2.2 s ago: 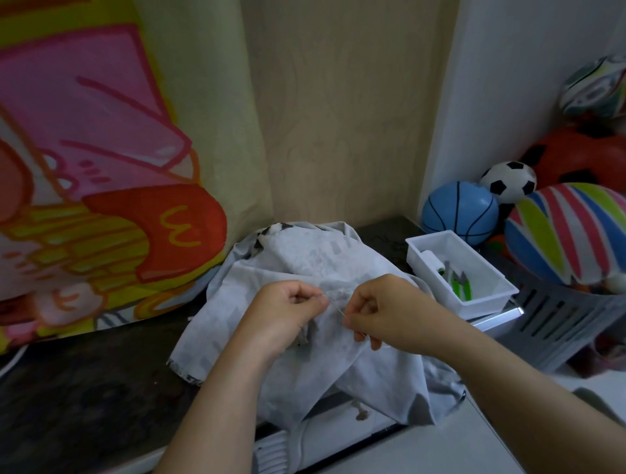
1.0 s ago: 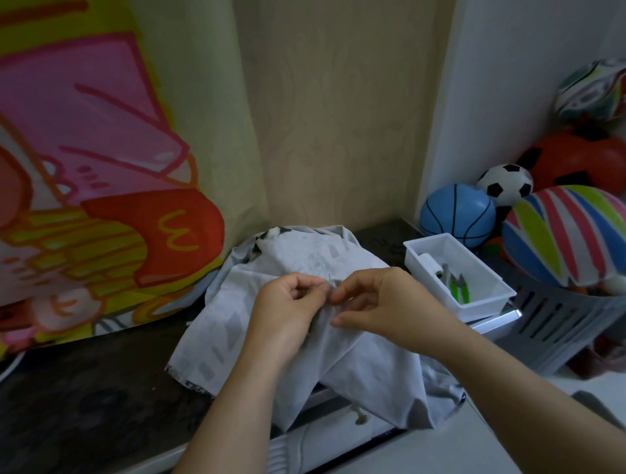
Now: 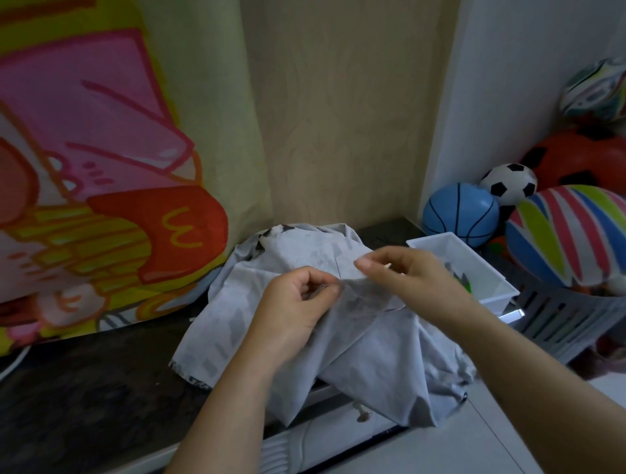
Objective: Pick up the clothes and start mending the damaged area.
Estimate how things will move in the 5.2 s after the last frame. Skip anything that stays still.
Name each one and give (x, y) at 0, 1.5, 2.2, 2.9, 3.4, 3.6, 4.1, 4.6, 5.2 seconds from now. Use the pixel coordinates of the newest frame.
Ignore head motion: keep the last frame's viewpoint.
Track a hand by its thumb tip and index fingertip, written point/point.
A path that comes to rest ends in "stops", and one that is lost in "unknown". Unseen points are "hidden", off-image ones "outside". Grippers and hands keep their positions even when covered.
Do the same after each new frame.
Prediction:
sewing needle with white thread: (338, 268) (394, 240) (363, 288) (351, 302) (348, 300) (345, 299) (331, 272) (403, 218) (380, 247)
left hand: (340, 284)/(344, 284) (347, 297)/(349, 300) (339, 304)/(345, 306) (343, 309)/(346, 309) (342, 309)/(346, 308) (343, 309)/(346, 307) (331, 286)/(338, 283) (326, 292)/(330, 298) (309, 294)/(310, 306)
right hand: (352, 260)/(350, 265) (394, 246)/(392, 255) (368, 283)/(365, 289) (360, 295)/(344, 298) (359, 298)/(344, 301) (357, 297)/(340, 298) (340, 280)/(333, 274) (403, 209)/(404, 211) (376, 219)/(381, 209)

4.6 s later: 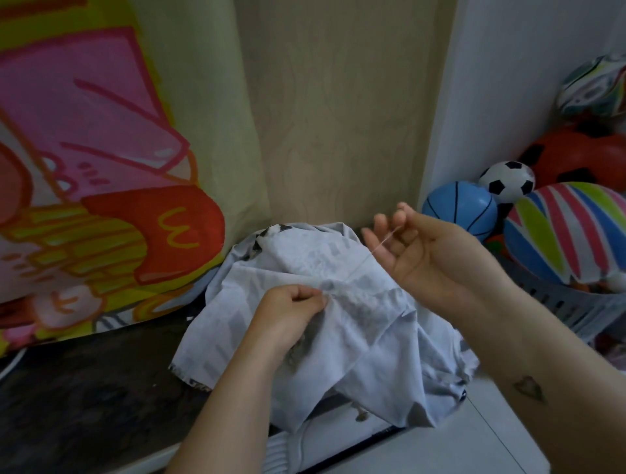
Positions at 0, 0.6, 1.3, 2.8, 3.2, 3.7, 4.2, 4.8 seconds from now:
sewing needle with white thread: (400, 217) (377, 246) (354, 275) (379, 264) (357, 280) (383, 310) (351, 288) (350, 290)
left hand: (324, 292)/(328, 298) (307, 294)/(307, 306) (327, 288)/(334, 288) (336, 272)/(341, 280) (339, 271)/(344, 282) (329, 271)/(335, 281) (336, 268)/(337, 283) (337, 270)/(337, 285)
right hand: (399, 208)/(401, 209) (371, 218)/(377, 208) (353, 288)/(350, 293) (378, 265)/(374, 266) (350, 294)/(360, 297) (388, 325)/(394, 324) (353, 291)/(357, 303) (352, 293)/(356, 304)

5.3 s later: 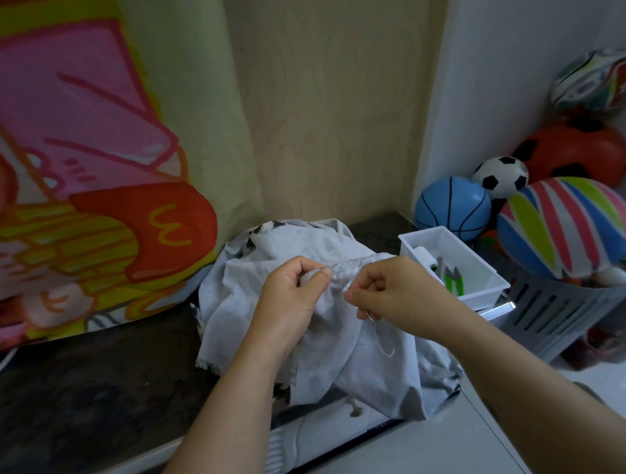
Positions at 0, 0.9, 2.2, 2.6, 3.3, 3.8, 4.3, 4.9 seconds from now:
sewing needle with white thread: (339, 285) (329, 271) (413, 210) (411, 201) (353, 264) (358, 289) (358, 288) (349, 271)
left hand: (330, 267)/(332, 279) (316, 259)/(325, 268) (347, 279)/(348, 289) (344, 283)/(346, 296) (342, 276)/(350, 285) (347, 294)/(353, 298) (348, 292)/(354, 298) (345, 275)/(356, 281)
right hand: (342, 291)/(346, 299) (337, 286)/(330, 282) (423, 211)/(413, 216) (418, 210)/(412, 215) (355, 270)/(355, 272) (369, 287)/(363, 293) (374, 287)/(356, 292) (356, 263)/(346, 269)

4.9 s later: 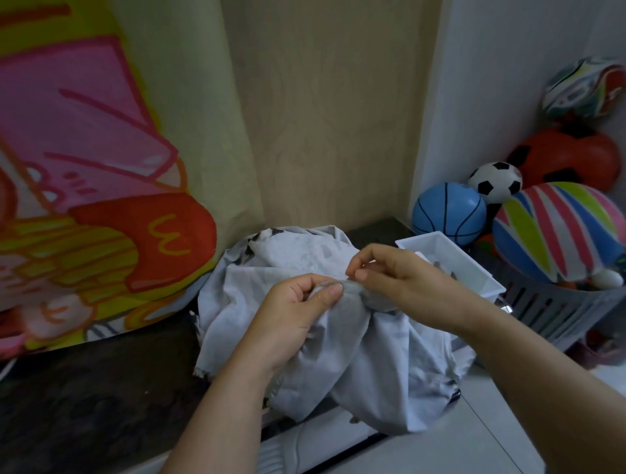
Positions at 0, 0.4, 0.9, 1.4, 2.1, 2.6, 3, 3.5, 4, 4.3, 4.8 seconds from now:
sewing needle with white thread: (345, 279) (331, 279) (393, 217) (348, 276) (338, 295) (333, 298) (335, 297) (326, 284) (354, 271) (380, 239) (402, 221)
left hand: (342, 283)/(352, 288) (343, 274)/(351, 280) (308, 291)/(298, 318) (323, 274)/(325, 281) (322, 280)/(328, 280) (324, 279)/(328, 279) (329, 283)/(335, 285) (315, 269)/(322, 269) (343, 280)/(352, 282) (344, 282)/(354, 283) (348, 287)/(359, 290)
right hand: (353, 271)/(343, 276) (332, 285)/(331, 284) (386, 203)/(389, 201) (345, 288)/(347, 293) (347, 297)/(343, 306) (340, 305)/(339, 314) (342, 305)/(342, 317) (331, 305)/(329, 297) (351, 263)/(348, 287) (362, 248)/(353, 263) (404, 221)/(397, 233)

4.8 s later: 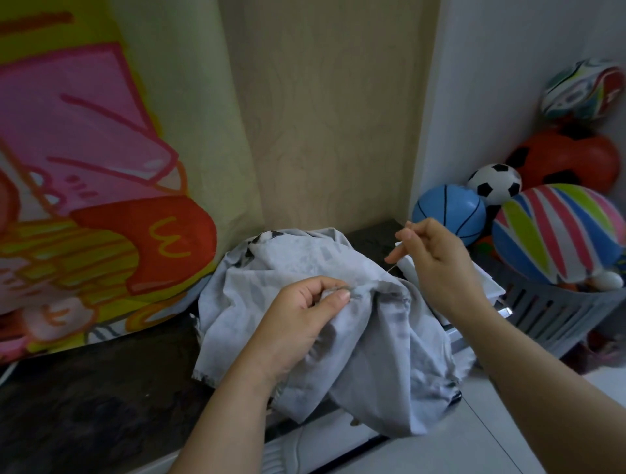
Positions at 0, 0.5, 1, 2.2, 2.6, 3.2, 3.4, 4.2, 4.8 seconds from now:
sewing needle with white thread: (401, 224) (361, 278) (367, 282) (348, 272) (344, 261) (385, 218) (356, 249) (336, 295) (335, 294)
left hand: (348, 290)/(359, 293) (344, 289)/(351, 294) (354, 301)/(358, 307) (343, 281)/(355, 282) (339, 277)/(345, 291) (298, 290)/(297, 318) (313, 277)/(319, 284) (326, 280)/(331, 284) (328, 278)/(331, 281)
right hand: (403, 224)/(397, 236) (357, 301)/(362, 299) (377, 277)/(363, 280) (350, 278)/(340, 271) (344, 255)/(342, 259) (372, 203)/(379, 205) (348, 269)/(348, 275) (346, 301)/(343, 312) (343, 300)/(341, 313)

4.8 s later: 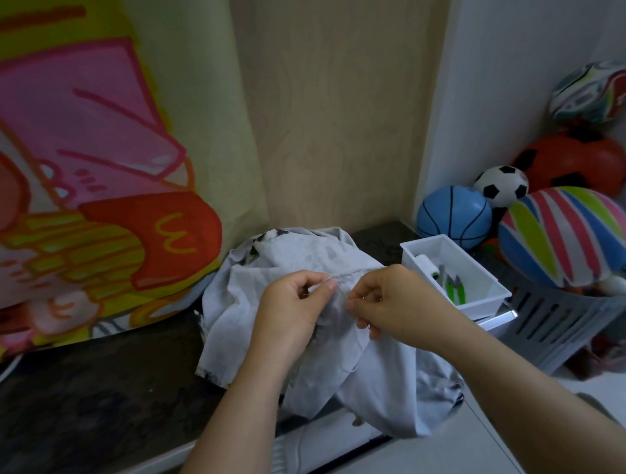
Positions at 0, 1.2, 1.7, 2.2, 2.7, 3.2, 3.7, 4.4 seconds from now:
sewing needle with white thread: (341, 292) (384, 247) (416, 223) (357, 260) (355, 286) (346, 281) (347, 255) (367, 249)
left hand: (334, 277)/(338, 280) (354, 284)/(362, 291) (354, 289)/(363, 296) (344, 294)/(350, 293) (342, 292)/(344, 293) (342, 290)/(350, 292) (333, 281)/(340, 287) (324, 279)/(327, 281)
right hand: (350, 299)/(347, 311) (388, 230)/(375, 237) (430, 216)/(417, 225) (361, 267)/(360, 276) (374, 282)/(349, 286) (364, 280)/(338, 280) (343, 261)/(343, 265) (358, 273)/(361, 275)

